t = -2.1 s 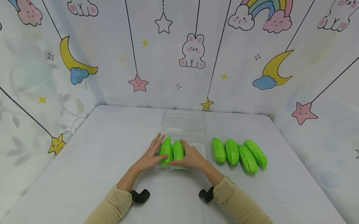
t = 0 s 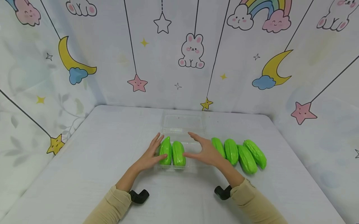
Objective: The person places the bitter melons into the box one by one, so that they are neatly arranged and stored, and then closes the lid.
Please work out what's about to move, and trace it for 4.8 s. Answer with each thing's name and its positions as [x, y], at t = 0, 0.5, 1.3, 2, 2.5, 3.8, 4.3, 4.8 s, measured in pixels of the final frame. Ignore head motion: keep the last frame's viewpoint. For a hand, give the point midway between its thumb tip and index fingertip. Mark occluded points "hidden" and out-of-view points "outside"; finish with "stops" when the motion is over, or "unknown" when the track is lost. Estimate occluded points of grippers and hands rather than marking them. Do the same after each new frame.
right hand: [186, 143] [196, 140] [212, 139] [223, 137] [232, 138] [250, 139] unknown

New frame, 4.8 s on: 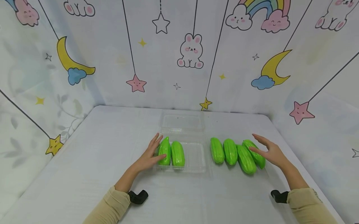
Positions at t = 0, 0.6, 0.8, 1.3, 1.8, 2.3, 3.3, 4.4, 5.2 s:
green bitter melon: [254, 154] [254, 154] [254, 154] [254, 154] [255, 156] [255, 156] [258, 151] [247, 147] [231, 147]
right hand: [254, 142] [255, 146] [255, 147] [255, 148] [256, 149] [256, 150] [259, 146] [248, 141] [231, 140]

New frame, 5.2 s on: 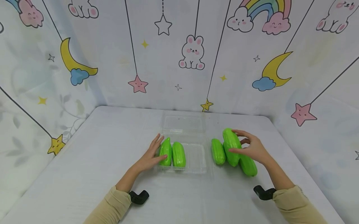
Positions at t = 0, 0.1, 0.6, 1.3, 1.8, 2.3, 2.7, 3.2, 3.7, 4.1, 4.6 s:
green bitter melon: [232, 144] [230, 144] [221, 144] [207, 146] [198, 147] [194, 147] [191, 148] [190, 152] stops
right hand: [232, 141] [231, 141] [221, 141] [207, 143] [197, 144] [193, 144] [190, 146] [188, 150] stops

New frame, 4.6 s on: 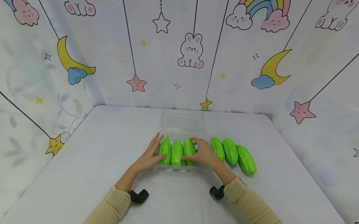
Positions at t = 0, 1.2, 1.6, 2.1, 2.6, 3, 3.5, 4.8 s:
right hand: [186, 149] [194, 143] [200, 141] [209, 140] [216, 141] [222, 142] [229, 142] [244, 146]

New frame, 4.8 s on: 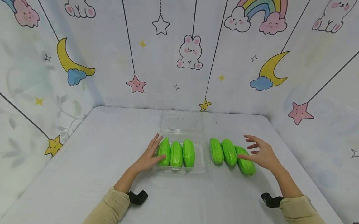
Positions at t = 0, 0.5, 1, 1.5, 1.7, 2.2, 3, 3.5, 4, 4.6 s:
green bitter melon: [245, 161] [245, 161] [245, 161] [245, 161] [245, 161] [245, 161] [245, 160] [246, 156] [245, 153] [239, 151]
right hand: [243, 146] [246, 147] [246, 151] [245, 154] [245, 155] [244, 158] [245, 158] [246, 155] [245, 151] [239, 149]

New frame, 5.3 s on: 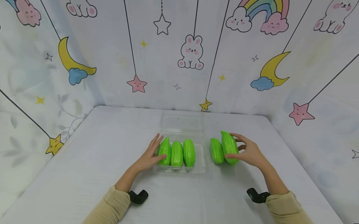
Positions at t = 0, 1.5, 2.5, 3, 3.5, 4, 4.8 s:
green bitter melon: [230, 147] [204, 148] [201, 154] stops
right hand: [229, 146] [203, 146] [200, 147] [203, 144] [210, 143] [218, 143] [228, 143]

